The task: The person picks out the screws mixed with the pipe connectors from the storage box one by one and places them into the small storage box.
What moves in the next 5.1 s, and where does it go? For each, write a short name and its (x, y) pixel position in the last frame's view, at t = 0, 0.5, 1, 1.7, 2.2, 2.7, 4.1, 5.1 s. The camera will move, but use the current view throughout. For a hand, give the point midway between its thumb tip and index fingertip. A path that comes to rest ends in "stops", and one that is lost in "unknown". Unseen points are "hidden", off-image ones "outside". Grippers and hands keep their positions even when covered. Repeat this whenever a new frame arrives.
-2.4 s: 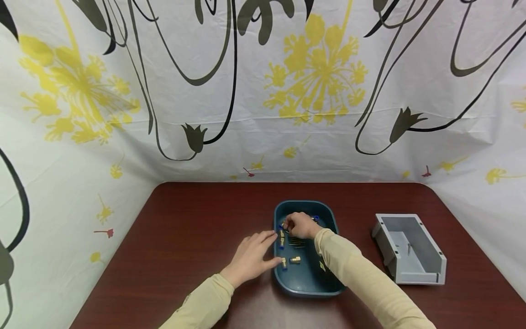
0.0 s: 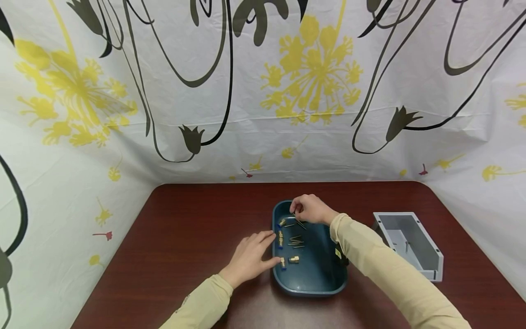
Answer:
small metal screw: (293, 215) (304, 211) (318, 207) (339, 204) (359, 203) (377, 206) hidden hidden
right hand: (299, 215) (309, 212) (323, 208) (344, 205) (364, 204) (382, 208) (382, 207) (316, 210)

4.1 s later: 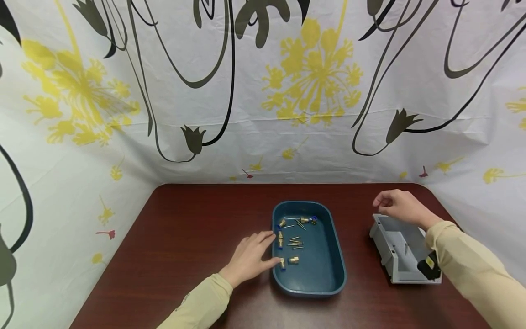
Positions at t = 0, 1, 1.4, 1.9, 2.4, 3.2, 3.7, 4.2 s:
small metal screw: (294, 238) (294, 238) (294, 238) (294, 238) (293, 237) (291, 236) (291, 236) (292, 225)
right hand: (382, 208) (316, 211) (300, 221) (298, 232) (298, 236) (298, 236) (297, 236) (298, 224)

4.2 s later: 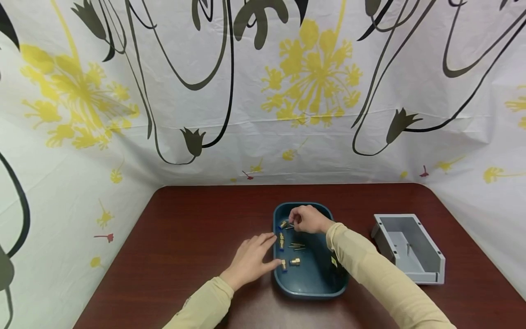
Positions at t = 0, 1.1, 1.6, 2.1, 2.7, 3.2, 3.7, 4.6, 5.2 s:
small metal screw: (293, 226) (324, 201) (346, 199) (365, 199) (386, 206) (396, 214) hidden hidden hidden
right hand: (298, 225) (329, 202) (351, 201) (371, 201) (392, 207) (402, 215) (402, 221) (368, 202) (323, 209)

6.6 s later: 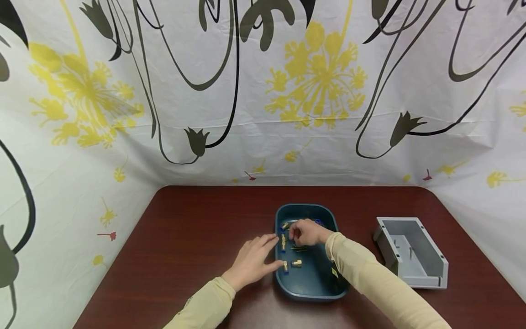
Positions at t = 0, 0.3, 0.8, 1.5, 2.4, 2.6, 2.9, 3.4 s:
small metal screw: (298, 246) (296, 245) (293, 244) (294, 239) (299, 227) (299, 224) (303, 222) (313, 217)
right hand: (299, 241) (298, 245) (298, 245) (299, 239) (305, 227) (306, 225) (309, 222) (318, 217)

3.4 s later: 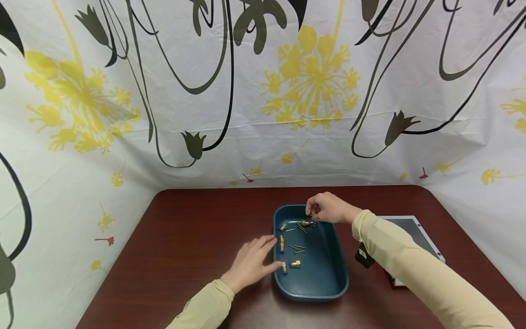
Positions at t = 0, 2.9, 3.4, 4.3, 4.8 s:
small metal screw: (310, 217) (388, 216) hidden hidden hidden
right hand: (314, 217) (395, 217) (398, 218) (342, 207) (311, 218)

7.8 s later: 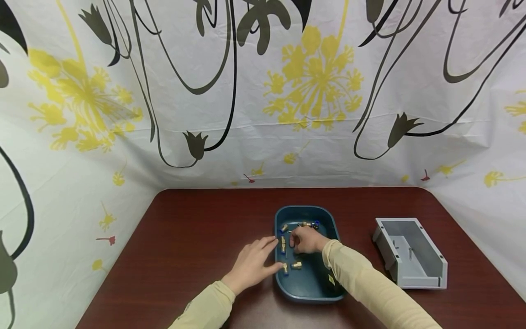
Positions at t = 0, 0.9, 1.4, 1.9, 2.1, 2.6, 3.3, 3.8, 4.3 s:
small metal screw: (293, 247) (295, 236) (298, 224) (303, 214) (308, 211) (325, 203) (362, 202) (383, 206) (399, 216)
right hand: (299, 248) (302, 237) (304, 226) (310, 216) (314, 212) (331, 204) (368, 203) (390, 208) (405, 217)

